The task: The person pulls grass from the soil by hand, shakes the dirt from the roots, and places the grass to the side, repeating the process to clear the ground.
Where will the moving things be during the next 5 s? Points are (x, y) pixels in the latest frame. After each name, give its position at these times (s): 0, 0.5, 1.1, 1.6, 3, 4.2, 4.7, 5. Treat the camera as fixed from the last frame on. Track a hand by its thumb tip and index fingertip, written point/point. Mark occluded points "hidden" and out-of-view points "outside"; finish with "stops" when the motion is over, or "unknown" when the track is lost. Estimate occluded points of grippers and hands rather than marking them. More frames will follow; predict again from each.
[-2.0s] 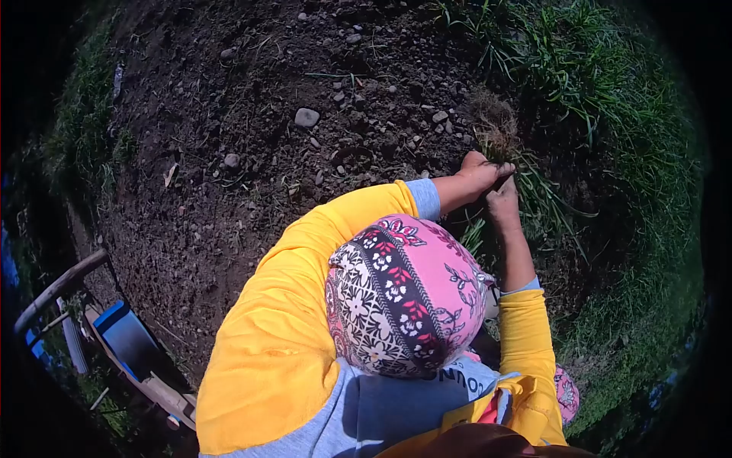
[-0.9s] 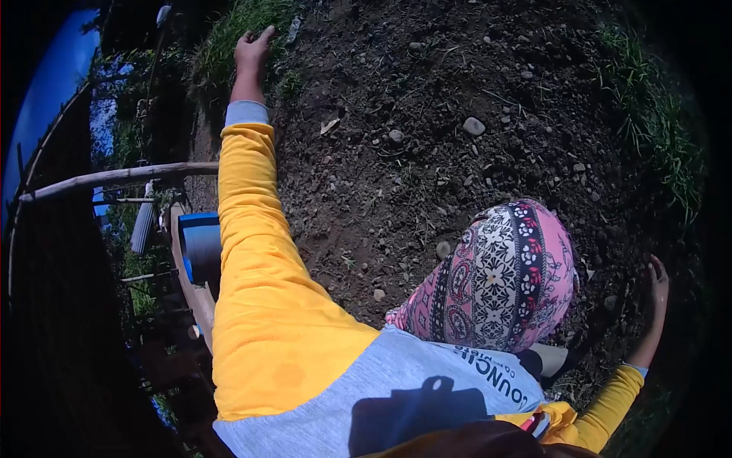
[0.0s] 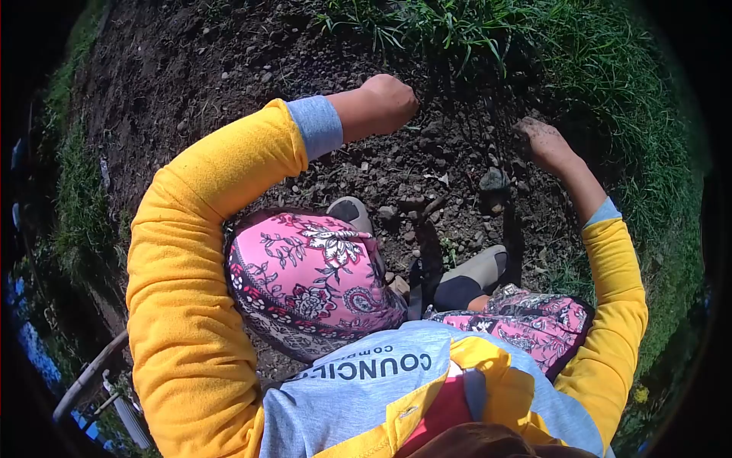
left hand: (392, 116)/(390, 113) (407, 123)/(404, 123) (414, 118)/(411, 118) (419, 122)/(416, 122) (411, 126)/(409, 126) stops
right hand: (530, 141)/(518, 127) (450, 68)/(430, 54) (415, 29)/(425, 28) (424, 32)/(432, 35) (426, 36)/(431, 37) (447, 32)/(452, 36) (462, 43)/(465, 44) (457, 51)/(461, 51)

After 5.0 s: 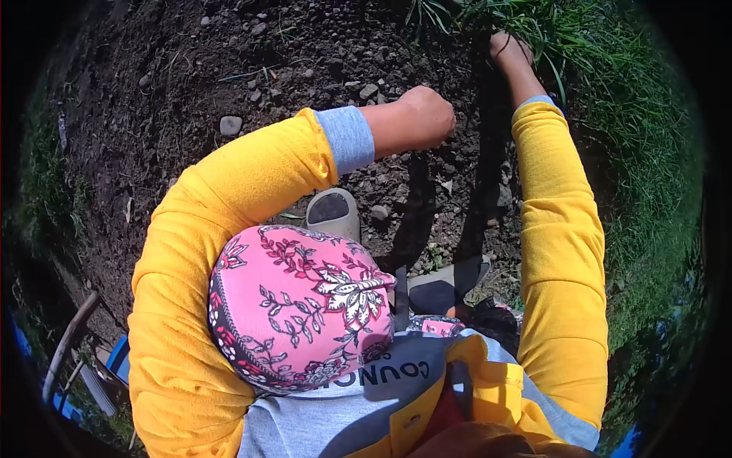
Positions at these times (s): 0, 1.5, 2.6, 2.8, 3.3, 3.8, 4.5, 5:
bunch of green grass blades: hidden hidden outside outside (462, 0) (431, 76) (354, 56) (365, 43)
grass bunch with soil-covered roots: (509, 26) (542, 98) (530, 118) (531, 120) (532, 122) (536, 123) (484, 23) (497, 14)
left hand: (432, 129)/(427, 127) (471, 102)/(473, 95) (500, 27)/(496, 21) (497, 25)/(492, 20) (491, 29)/(487, 23) (467, 43)/(459, 41) (422, 78)/(415, 74) (430, 64)/(419, 57)
right hand: (497, 49)/(500, 51) (533, 106)/(533, 102) (522, 124)/(522, 131) (522, 124)/(522, 131) (520, 122)/(521, 129) (531, 119)/(529, 126) (483, 36)/(477, 30) (497, 17)/(494, 15)

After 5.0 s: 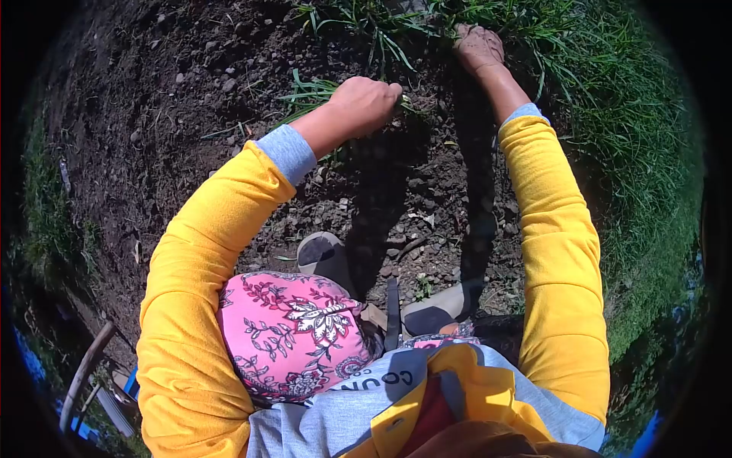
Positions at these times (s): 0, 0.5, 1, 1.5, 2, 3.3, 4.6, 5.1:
bunch of green grass blades: (324, 96) (322, 98) (328, 99) (335, 101) (335, 101) (335, 101) (308, 104) (305, 108)
grass bunch with soil-covered roots: (463, 32) (499, 33) (517, 32) (444, 55) (447, 61) (466, 46) (511, 62) (510, 103)
left hand: (394, 104)/(383, 98) (388, 103)/(383, 102) (393, 104)/(389, 101) (412, 119)/(459, 107) (409, 135)/(439, 128) (378, 145)/(370, 144) (370, 98)/(371, 68) (354, 100)/(356, 72)
right hand: (463, 36)/(461, 34) (501, 38)/(502, 33) (513, 37)/(515, 35) (452, 49)/(440, 48) (435, 62)/(425, 59) (459, 50)/(459, 42) (508, 73)/(510, 73) (514, 118)/(516, 112)

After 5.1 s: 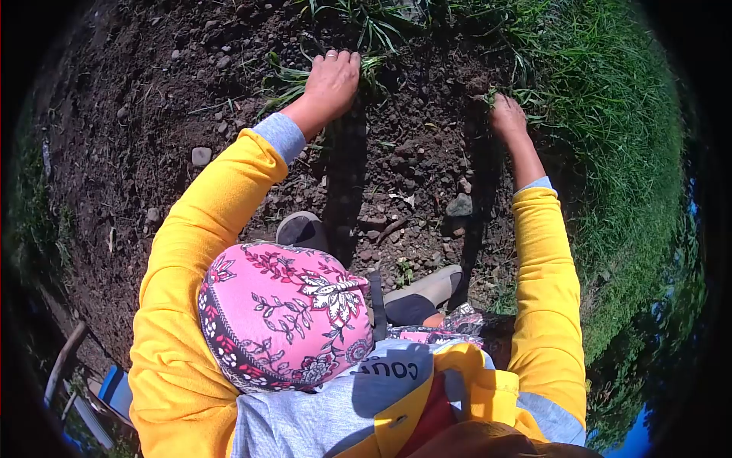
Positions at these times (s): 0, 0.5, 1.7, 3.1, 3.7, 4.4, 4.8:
bunch of green grass blades: (307, 78) (362, 75) (372, 71) (365, 83) (360, 77) (399, 61) hidden
grass bunch with soil-covered roots: (494, 94) (490, 87) outside outside outside (455, 51) (457, 8)
left hand: (349, 81)/(353, 54) (346, 76)/(345, 71) (360, 80)/(361, 76) (352, 81)/(345, 78) (350, 73)/(342, 72) (393, 103)/(389, 66) (383, 105)/(379, 74)
right hand: (497, 108)/(499, 103) (489, 103)/(491, 93) outside (456, 16)/(461, 17) (444, 16)/(448, 19) (437, 53)/(423, 58) (455, 20)/(456, 20)

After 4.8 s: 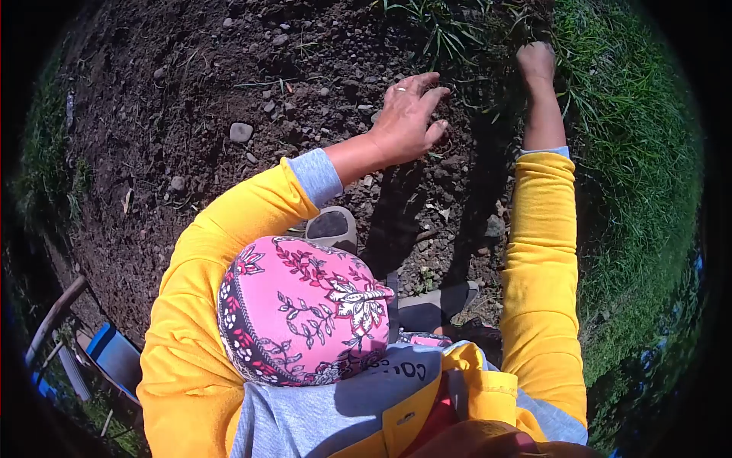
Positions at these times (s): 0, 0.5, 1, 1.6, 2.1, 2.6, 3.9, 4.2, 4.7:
grass bunch with soil-covered roots: (526, 34) (533, 29) (506, 35) (336, 132) hidden hidden hidden hidden hidden
grass tuft with dark root ball: hidden hidden hidden hidden hidden hidden (570, 64) (566, 127) (569, 104)
left hand: (444, 121)/(445, 89) (446, 124)/(450, 96) (451, 127)/(450, 103) (337, 129)/(340, 125) (112, 75)/(88, 71) (431, 106)/(450, 97) (440, 131)/(458, 122) (452, 138)/(470, 128) (439, 131)/(460, 119)
right hand: (523, 46)/(523, 46) (515, 50)/(513, 51) (497, 59)/(503, 61) (399, 190)/(388, 155) (497, 120)/(495, 111) (532, 86)/(528, 70) (562, 70)/(560, 72) (546, 116)/(546, 117) (556, 118)/(555, 112)

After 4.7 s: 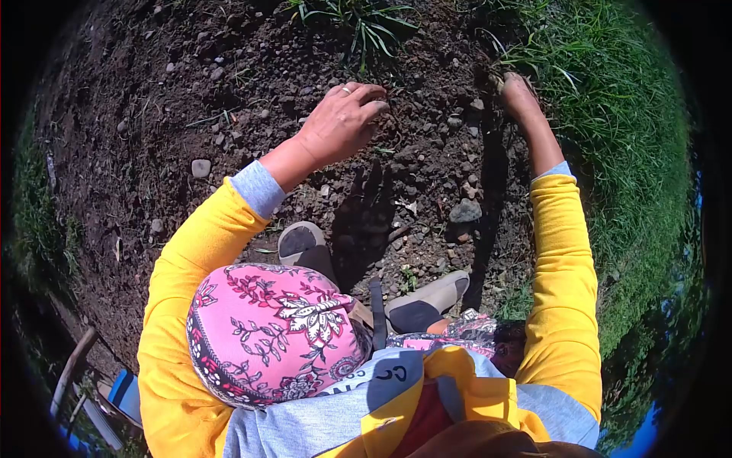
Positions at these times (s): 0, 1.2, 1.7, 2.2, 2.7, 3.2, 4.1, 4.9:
grass tuft with dark root ball: (515, 63) (505, 7) outside (497, 2) outside outside (450, 38) (454, 37)
left hand: (370, 124)/(388, 106) (336, 94)/(343, 68) (338, 90)/(347, 63) (330, 100)/(339, 71) (348, 103)/(356, 76) (341, 97)/(352, 69) (355, 16)/outside (338, 13)/(331, 14)
right hand: (503, 80)/(502, 75) (492, 17)/(496, 21) (481, 2)/(482, 0) (496, 16)/(496, 17) outside (445, 10)/(448, 10) (451, 53)/(453, 59) (449, 52)/(456, 53)

